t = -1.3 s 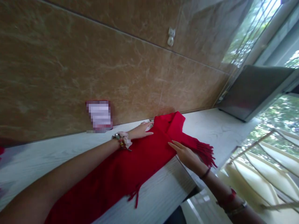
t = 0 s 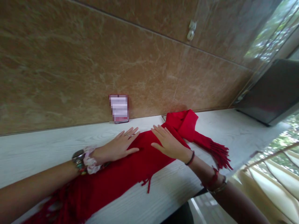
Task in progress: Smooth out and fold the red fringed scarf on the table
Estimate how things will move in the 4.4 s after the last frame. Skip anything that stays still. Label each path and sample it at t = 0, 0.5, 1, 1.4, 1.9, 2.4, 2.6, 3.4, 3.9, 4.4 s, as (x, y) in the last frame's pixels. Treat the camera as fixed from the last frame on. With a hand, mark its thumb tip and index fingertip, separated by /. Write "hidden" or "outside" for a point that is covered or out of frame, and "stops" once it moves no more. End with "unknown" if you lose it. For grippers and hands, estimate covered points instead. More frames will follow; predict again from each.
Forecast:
red fringed scarf: (128, 167) (130, 163) (139, 156) (139, 150) (132, 161) (114, 158) (115, 161) (115, 159) (141, 151) (142, 151)
left hand: (139, 150)/(140, 134) (115, 157)/(120, 142) (100, 163)/(106, 153) (99, 156)/(99, 154) (94, 159)/(96, 152) (65, 156)/(64, 150) (62, 147)/(68, 141) (75, 160)/(88, 150) (155, 134)/(158, 132) (141, 135)/(143, 128)
right hand: (152, 145)/(152, 131) (140, 157)/(139, 140) (121, 187)/(108, 183) (117, 177)/(108, 171) (143, 155)/(137, 140) (120, 154)/(123, 140) (94, 161)/(92, 145) (114, 130)/(113, 131) (168, 119)/(166, 119) (158, 133)/(155, 120)

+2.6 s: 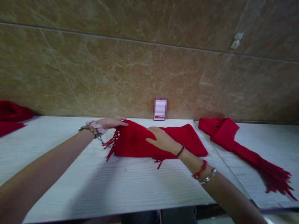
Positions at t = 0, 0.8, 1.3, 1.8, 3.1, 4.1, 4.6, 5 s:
red fringed scarf: (156, 144) (158, 142) (176, 143) (176, 144) (176, 141) (142, 139) (141, 140) (149, 138)
left hand: (130, 125)/(130, 124) (139, 134)/(142, 132) (191, 129)/(193, 130) (175, 131)/(176, 126) (171, 152)/(165, 132) (131, 142)/(131, 129) (126, 135)/(128, 126) (136, 153)/(133, 128)
right hand: (146, 139)/(145, 129) (158, 122)/(157, 122) (203, 120)/(200, 120) (193, 131)/(190, 119) (193, 130)/(192, 132) (153, 152)/(149, 141) (162, 140)/(151, 135) (181, 126)/(173, 121)

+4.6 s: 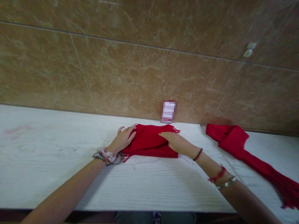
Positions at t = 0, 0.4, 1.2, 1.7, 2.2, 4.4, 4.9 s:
red fringed scarf: (149, 140) (158, 139) (151, 148) (147, 142) (139, 146) (132, 145) (129, 144)
left hand: (135, 133)/(137, 125) (145, 152)/(143, 128) unknown
right hand: (170, 142)/(159, 136) (190, 129)/(182, 124) (209, 163)/(199, 159) (194, 139)/(190, 137) (193, 137)/(191, 131) (148, 150)/(145, 142) (161, 151)/(157, 143)

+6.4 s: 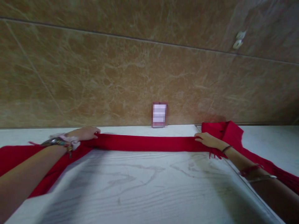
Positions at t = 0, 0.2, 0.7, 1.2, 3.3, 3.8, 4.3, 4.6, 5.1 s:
red fringed scarf: (126, 143) (127, 143) (130, 153) (140, 153) (113, 188) (118, 195) (120, 178) (117, 189) (115, 180)
left hand: (95, 134)/(97, 134) (106, 134)/(111, 132) (119, 155)/(126, 146) (138, 159)/(142, 148) unknown
right hand: (195, 138)/(194, 140) (196, 138)/(194, 138) (187, 155)/(180, 147) unknown

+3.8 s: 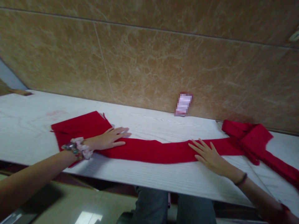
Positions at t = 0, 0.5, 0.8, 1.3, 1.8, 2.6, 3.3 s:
red fringed scarf: (149, 151) (150, 142) (149, 147) (148, 142) (145, 132) (158, 134) (148, 129)
left hand: (121, 139)/(127, 132) (126, 140)/(130, 134) (122, 145)/(131, 138) (116, 139)/(123, 134) (126, 123)/(122, 125) (152, 137)/(155, 130) (174, 140)/(174, 131)
right hand: (195, 156)/(188, 144) (189, 143)/(185, 135) (195, 147)/(192, 145) (204, 141)/(203, 143) (204, 139)/(200, 139) (208, 142)/(201, 135) (215, 138)/(205, 132)

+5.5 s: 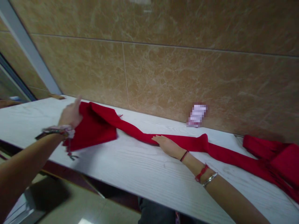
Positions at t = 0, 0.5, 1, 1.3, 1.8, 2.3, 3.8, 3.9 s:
red fringed scarf: (149, 139) (149, 141) (151, 147) (153, 147) (159, 137) (158, 141) (157, 129) (156, 128)
left hand: (85, 115)/(79, 99) (98, 136)/(102, 132) (107, 143)/(118, 132) (131, 138)/(134, 136) (138, 133)/(140, 126) (128, 140)/(131, 133) (185, 127)/(182, 128) (184, 127)/(183, 128)
right hand: (160, 143)/(151, 139) (160, 146)/(156, 140) (185, 144)/(182, 135) (198, 146)/(196, 141) (219, 153)/(213, 144) (224, 156)/(216, 146) (234, 137)/(234, 140) (214, 148)/(219, 153)

